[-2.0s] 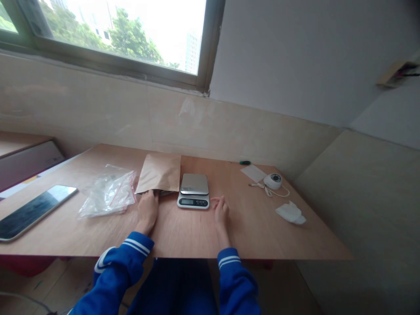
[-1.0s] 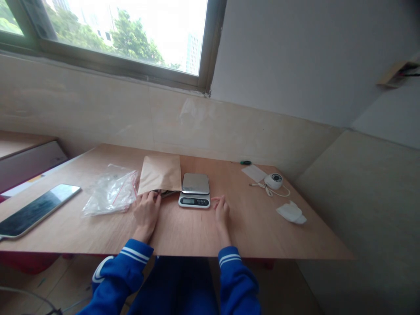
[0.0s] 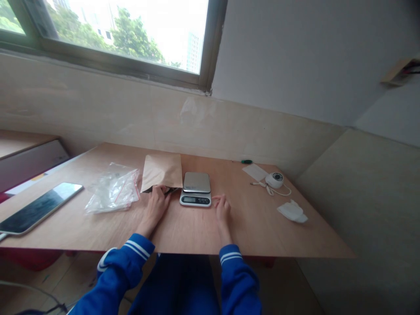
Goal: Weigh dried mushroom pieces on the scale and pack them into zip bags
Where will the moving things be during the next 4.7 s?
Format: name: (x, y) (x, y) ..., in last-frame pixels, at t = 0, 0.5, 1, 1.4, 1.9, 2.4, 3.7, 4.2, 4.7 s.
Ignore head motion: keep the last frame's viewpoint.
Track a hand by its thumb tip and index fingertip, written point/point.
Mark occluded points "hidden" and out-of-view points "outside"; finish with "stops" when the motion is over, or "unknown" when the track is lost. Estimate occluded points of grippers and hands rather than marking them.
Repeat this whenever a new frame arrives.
pale round dried mushroom piece: hidden (166, 193) (167, 196) (167, 199) (190, 185) (194, 171) (203, 179) stops
left hand: (169, 194)/(164, 190) (167, 194)/(164, 190) (169, 198)/(166, 194) (169, 203)/(167, 195) (194, 188)/(190, 181) (197, 173)/(193, 169) (203, 181)/(201, 176) (163, 198)/(161, 196) (169, 187)/(165, 189)

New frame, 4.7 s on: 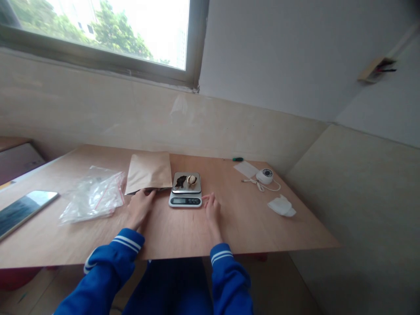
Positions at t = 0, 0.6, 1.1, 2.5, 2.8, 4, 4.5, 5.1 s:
tan elongated dried mushroom piece: hidden (155, 196) (190, 187) stops
small clear zip bag with red seal line: hidden hidden hidden (95, 196) (97, 196) (154, 198) (180, 198) (152, 193)
left hand: (157, 190)/(153, 192) (155, 203)/(151, 206) (186, 191)/(184, 193) (116, 196)/(110, 194) (112, 197)/(112, 200) (158, 221)/(160, 205) (160, 201)/(160, 204) (143, 191)/(140, 191)
right hand: (213, 193)/(202, 200) (213, 193)/(202, 201) (214, 192)/(202, 200) (212, 192)/(201, 200) (213, 192)/(202, 200) (161, 214)/(154, 213) (198, 198)/(192, 203) (196, 187)/(197, 183)

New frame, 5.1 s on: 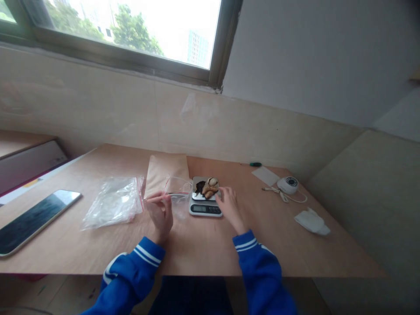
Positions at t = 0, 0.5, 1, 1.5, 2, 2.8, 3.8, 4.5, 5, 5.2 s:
pale round dried mushroom piece: (213, 182) (213, 182) (212, 182) (212, 181) (182, 207) (180, 207) hidden (182, 207) (197, 209) (199, 216)
dark dried mushroom piece: (200, 186) (200, 186) (200, 186) (200, 186) (200, 186) (206, 177) (185, 191) (185, 198) (187, 212) (189, 213)
tan elongated dried mushroom piece: (209, 191) (209, 190) (187, 209) (185, 201) (186, 201) (185, 202) hidden hidden (195, 219) (196, 218)
small clear zip bag with red seal line: (176, 199) (189, 209) (185, 210) (186, 208) (186, 207) (184, 206) (181, 209) (187, 203) (195, 208) (197, 211)
left hand: (167, 197)/(164, 197) (178, 205)/(175, 206) (175, 203)/(173, 204) (175, 204)/(172, 204) (172, 205)/(169, 206) (170, 206)/(168, 207) (169, 207)/(166, 206) (172, 209)/(171, 205) (180, 200)/(182, 198) (182, 204)/(182, 202)
right hand: (217, 194)/(217, 188) (217, 191)/(217, 191) (213, 184)/(208, 177) (209, 184)/(211, 176) (204, 183)/(200, 175) (204, 181)/(210, 174) (176, 191)/(181, 185) (188, 204)/(203, 188) (213, 203)/(206, 195) (219, 208)/(211, 200)

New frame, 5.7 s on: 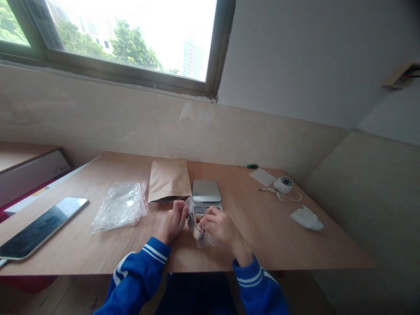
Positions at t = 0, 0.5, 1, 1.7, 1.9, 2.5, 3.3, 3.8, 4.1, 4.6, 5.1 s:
pale round dried mushroom piece: (201, 227) (207, 217) (210, 221) (215, 221) (217, 222) (217, 223) (217, 222) (214, 223) stops
dark dried mushroom piece: (193, 219) (195, 215) (197, 219) (200, 226) (200, 227) (198, 227) (200, 225) (197, 226) stops
tan elongated dried mushroom piece: (199, 215) (201, 213) (203, 221) (208, 224) (209, 224) (210, 226) (210, 224) (206, 226) stops
small clear zip bag with red seal line: (198, 223) (199, 212) (204, 217) (203, 221) (204, 222) (205, 222) (205, 220) (203, 222) stops
right hand: (202, 220)/(198, 228) (216, 216)/(217, 212) (218, 213)/(213, 207) (222, 215)/(220, 214) (226, 214)/(221, 213) (229, 215)/(223, 212) (229, 215)/(226, 213) (222, 216)/(220, 214) (222, 216)/(220, 215) (224, 216)/(222, 216) (220, 217)/(218, 213)

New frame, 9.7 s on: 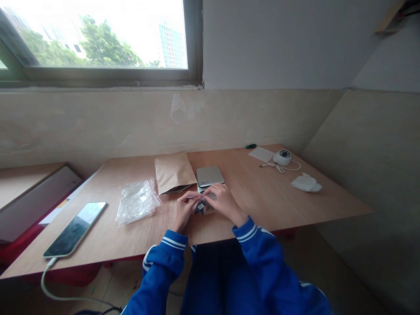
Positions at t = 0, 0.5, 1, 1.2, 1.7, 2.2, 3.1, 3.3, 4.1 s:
pale round dried mushroom piece: hidden hidden hidden (211, 205) (212, 207) (214, 208) (211, 207) (214, 208) (247, 189)
dark dried mushroom piece: (200, 207) (201, 208) (197, 208) (197, 208) (195, 210) (198, 212) (194, 211) (197, 211) (232, 195)
tan elongated dried mushroom piece: hidden hidden hidden hidden hidden (208, 214) (204, 212) (206, 213) (240, 196)
small clear zip bag with red seal line: (204, 205) (203, 206) (203, 205) (203, 205) (203, 206) (206, 207) (201, 205) (205, 206) (237, 191)
left hand: (201, 197)/(201, 197) (202, 199)/(201, 198) (199, 196)/(199, 197) (197, 195)/(198, 195) (192, 192)/(195, 195) (194, 192)/(198, 195) (187, 191)/(193, 192) (187, 191)/(194, 192) (187, 189)/(197, 196)
right hand: (205, 196)/(204, 197) (207, 195)/(204, 198) (211, 195)/(209, 199) (208, 196)/(208, 199) (210, 198)/(210, 201) (218, 197)/(217, 203) (214, 199)/(213, 201) (222, 198)/(219, 202) (250, 190)/(250, 181)

